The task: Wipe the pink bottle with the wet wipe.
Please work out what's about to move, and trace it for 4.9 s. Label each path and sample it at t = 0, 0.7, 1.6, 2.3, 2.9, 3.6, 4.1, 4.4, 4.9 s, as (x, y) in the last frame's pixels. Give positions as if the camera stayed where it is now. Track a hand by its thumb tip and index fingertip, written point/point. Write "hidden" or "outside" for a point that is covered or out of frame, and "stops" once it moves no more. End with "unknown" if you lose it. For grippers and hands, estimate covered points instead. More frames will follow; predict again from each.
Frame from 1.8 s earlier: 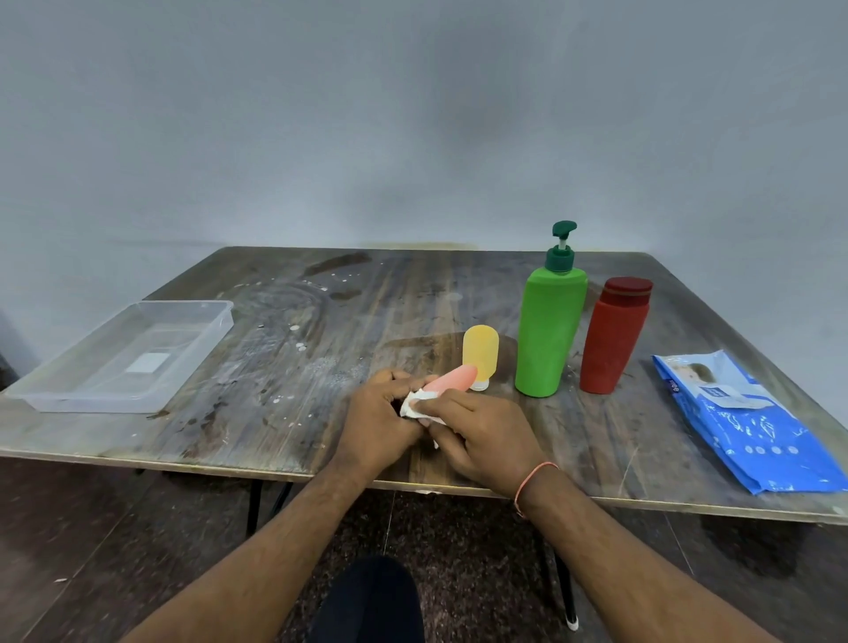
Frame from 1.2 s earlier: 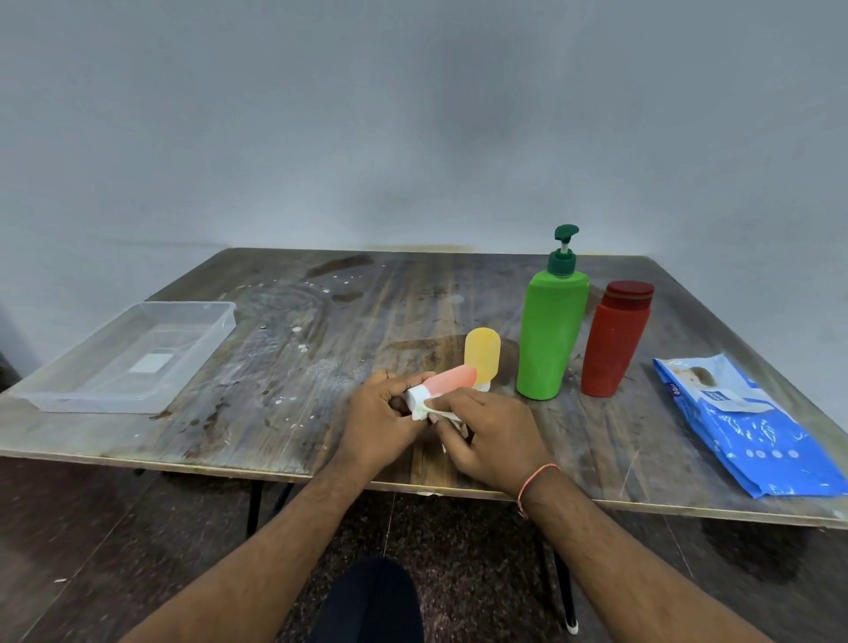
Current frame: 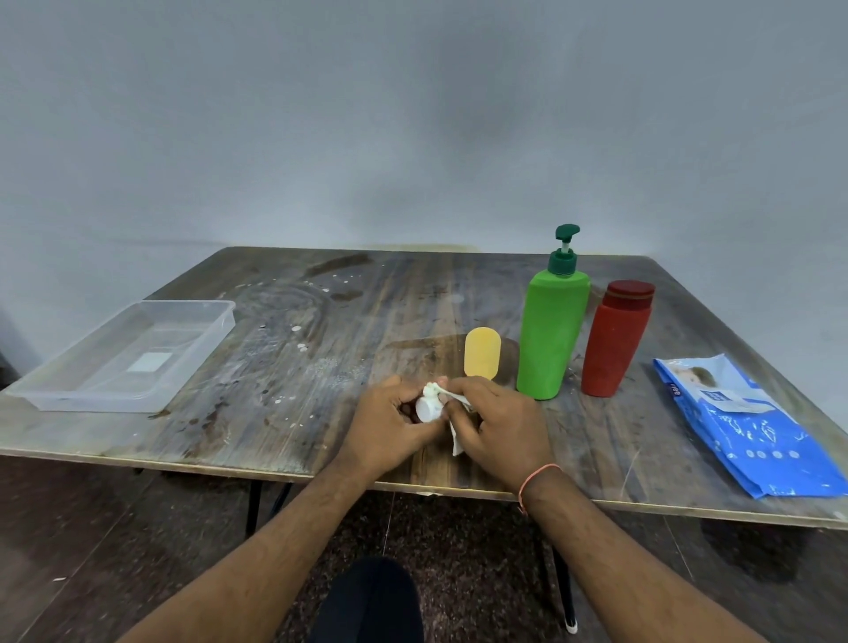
small pink bottle: (435, 398) (418, 388) (422, 387) (422, 391) (428, 399) (431, 403) (437, 401) stops
white wet wipe: (447, 406) (445, 400) (449, 386) (451, 393) (452, 392) (455, 391) (462, 392) (469, 409) (468, 401)
left hand: (446, 414)/(446, 385) (435, 396)/(429, 374) (435, 394)/(439, 370) (432, 406)/(419, 379) (436, 407)/(434, 381) (435, 412)/(438, 383) (439, 413)/(441, 386) (449, 409)/(442, 375) (451, 411)/(444, 374)
right hand: (450, 400)/(446, 384) (450, 391)/(447, 374) (457, 390)/(451, 373) (455, 398)/(452, 384) (456, 388)/(452, 372) (457, 390)/(454, 380) (461, 385)/(458, 380) (471, 373)/(462, 386) (471, 375)/(457, 376)

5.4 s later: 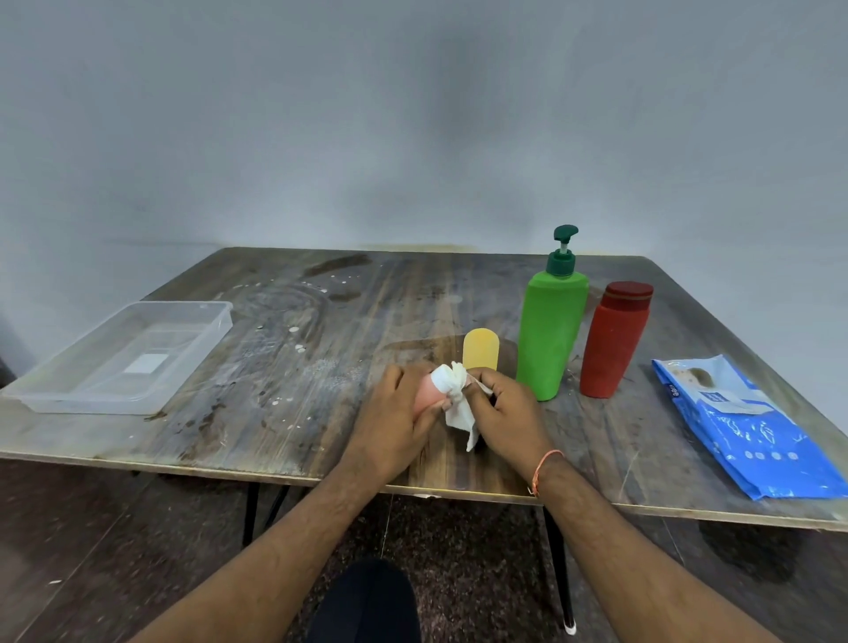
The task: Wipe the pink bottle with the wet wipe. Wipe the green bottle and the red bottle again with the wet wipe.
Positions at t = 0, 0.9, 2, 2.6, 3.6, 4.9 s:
small pink bottle: (428, 391) (426, 392) (419, 385) (410, 374) (438, 362) (445, 368)
white wet wipe: (460, 403) (456, 408) (514, 431) (533, 436) (532, 429) (631, 438)
left hand: (444, 403)/(433, 370) (444, 402)/(432, 368) (428, 408)/(414, 365) (405, 379)/(389, 353) (429, 373)/(417, 342) (542, 289)/(518, 241)
right hand: (465, 381)/(454, 385) (462, 388)/(453, 400) (523, 399)/(508, 405) (544, 402)/(529, 407) (537, 407)/(534, 399) (631, 423)/(635, 414)

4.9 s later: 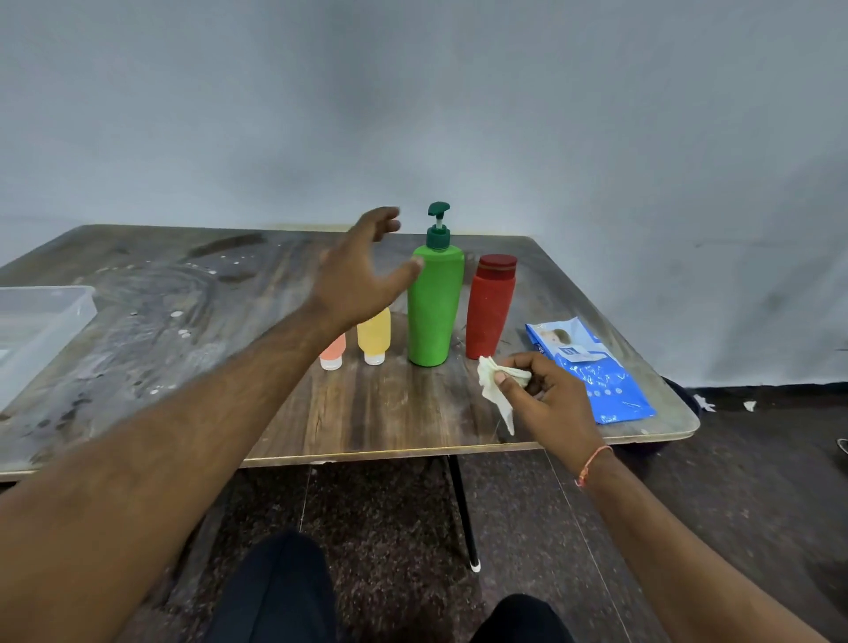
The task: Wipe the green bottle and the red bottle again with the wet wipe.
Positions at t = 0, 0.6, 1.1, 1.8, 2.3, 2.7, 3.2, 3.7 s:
white wet wipe: (498, 388) (466, 326) (428, 282) (411, 342) (403, 340) (414, 327) (430, 338) (446, 298)
left hand: (419, 262)/(397, 217) (448, 256)/(434, 249) (438, 255)/(426, 254) (447, 262)/(434, 258) (447, 261)/(435, 258) (445, 263)/(434, 261) (446, 261)/(439, 256) (444, 260)/(439, 254)
right hand: (498, 376)/(500, 367) (476, 315)/(476, 304) (445, 286)/(442, 269) (430, 355)/(421, 344) (422, 357)/(418, 352) (434, 333)/(428, 328) (449, 348)/(440, 338) (462, 304)/(456, 297)

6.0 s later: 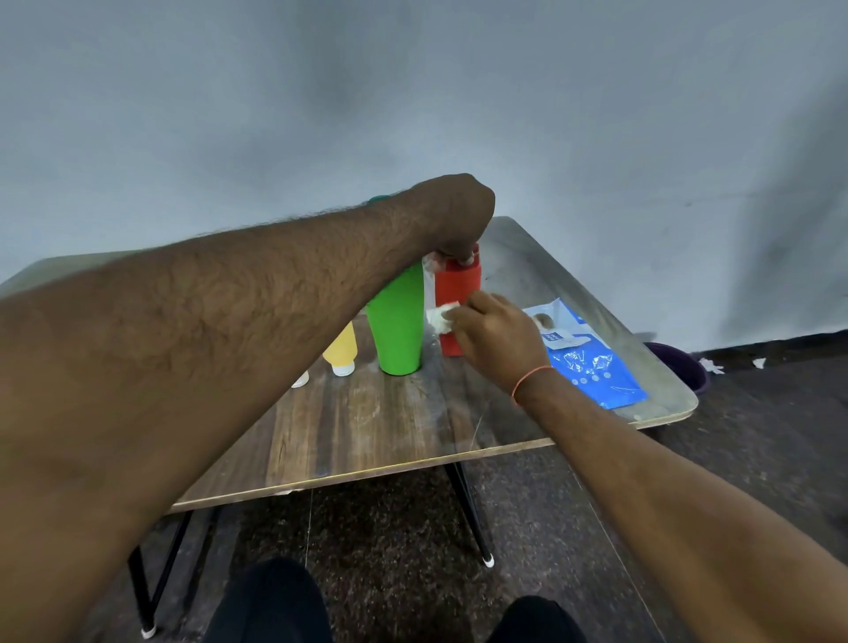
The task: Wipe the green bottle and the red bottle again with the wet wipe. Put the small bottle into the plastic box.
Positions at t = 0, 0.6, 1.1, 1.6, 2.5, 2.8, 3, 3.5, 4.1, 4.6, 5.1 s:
white wet wipe: (441, 318) (443, 346) (468, 304) (472, 290) (511, 352) (521, 377) (527, 387) (528, 398) (540, 394) stops
right hand: (461, 328)/(456, 321) (458, 350)/(450, 343) (483, 309)/(478, 297) (487, 289)/(482, 285) (516, 349)/(520, 341) (524, 379)/(527, 366) (529, 393)/(533, 381) (520, 414)/(533, 376) (422, 402)/(434, 341) (367, 415)/(377, 359) (363, 419)/(371, 372)

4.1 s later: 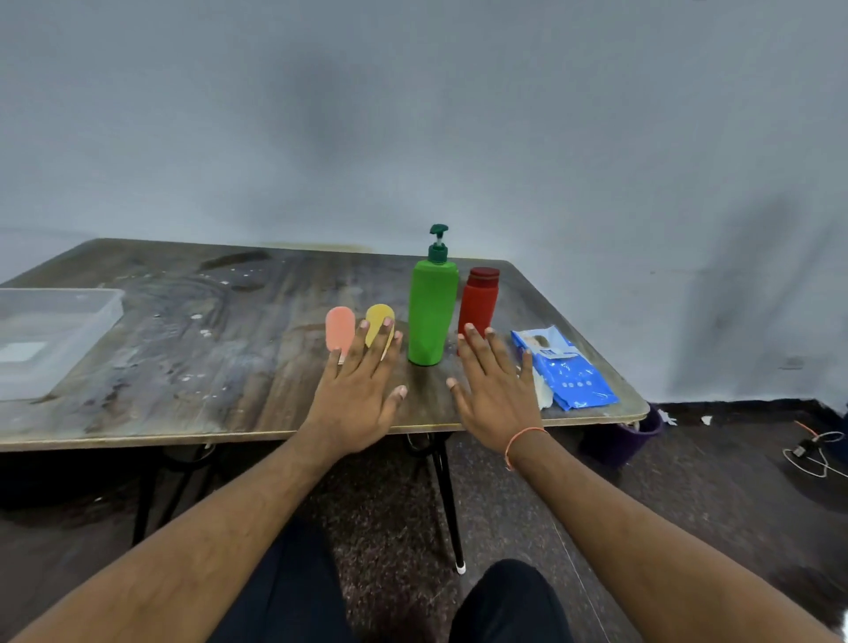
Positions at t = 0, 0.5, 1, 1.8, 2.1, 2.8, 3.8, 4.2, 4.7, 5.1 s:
small pink bottle: (341, 331) (341, 331) (341, 331) (343, 331) (335, 323) (21, 260) outside outside outside outside
small yellow bottle: (380, 325) (380, 325) (380, 325) (375, 328) (375, 336) (99, 262) outside stops
left hand: (400, 387)/(392, 334) (391, 391)/(375, 345) (379, 391)/(357, 347) (342, 322)/(341, 307) (323, 305)/(332, 312) (9, 237)/(18, 241) outside outside outside outside
right hand: (454, 376)/(465, 334) (405, 386)/(416, 345) (403, 388)/(408, 356) (380, 317)/(381, 306) (381, 319)/(378, 316) (111, 242)/(92, 233) outside outside outside outside

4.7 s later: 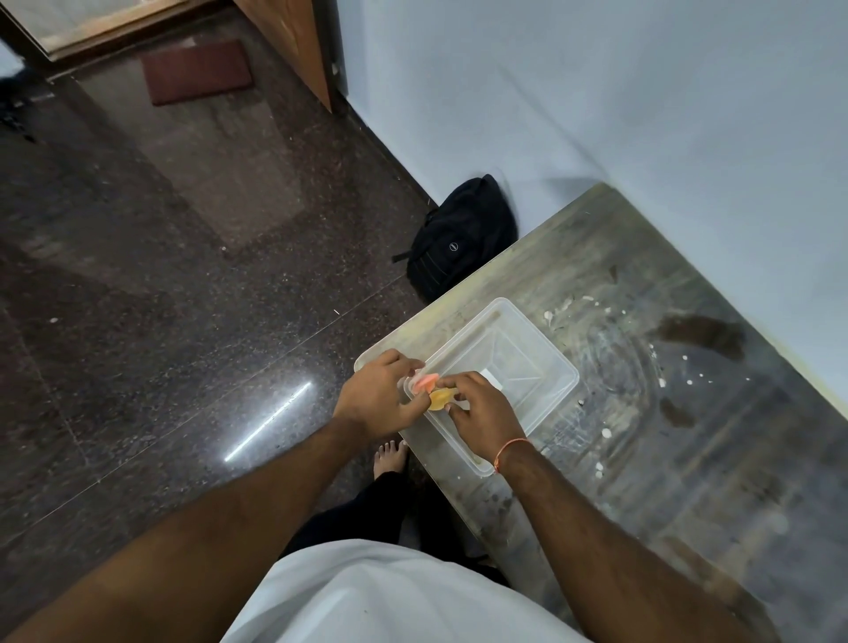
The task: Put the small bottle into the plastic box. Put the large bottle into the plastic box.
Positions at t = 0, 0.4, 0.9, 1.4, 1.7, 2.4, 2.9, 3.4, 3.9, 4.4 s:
green pump bottle: outside outside outside outside outside outside (708, 576) (512, 445) (480, 424) (469, 423)
red bottle: outside outside outside outside outside outside outside (585, 506) (527, 466) (507, 461)
left hand: (433, 390)/(424, 364) (471, 401)/(480, 365) (663, 558)/(689, 515) outside outside outside (720, 606)/(733, 564) (512, 458)/(534, 424) (478, 431)/(497, 392) (463, 429)/(484, 396)
right hand: (446, 408)/(439, 384) (475, 411)/(481, 372) (705, 575)/(736, 521) outside outside outside outside (587, 523)/(615, 481) (526, 476)/(545, 438) (506, 474)/(521, 436)

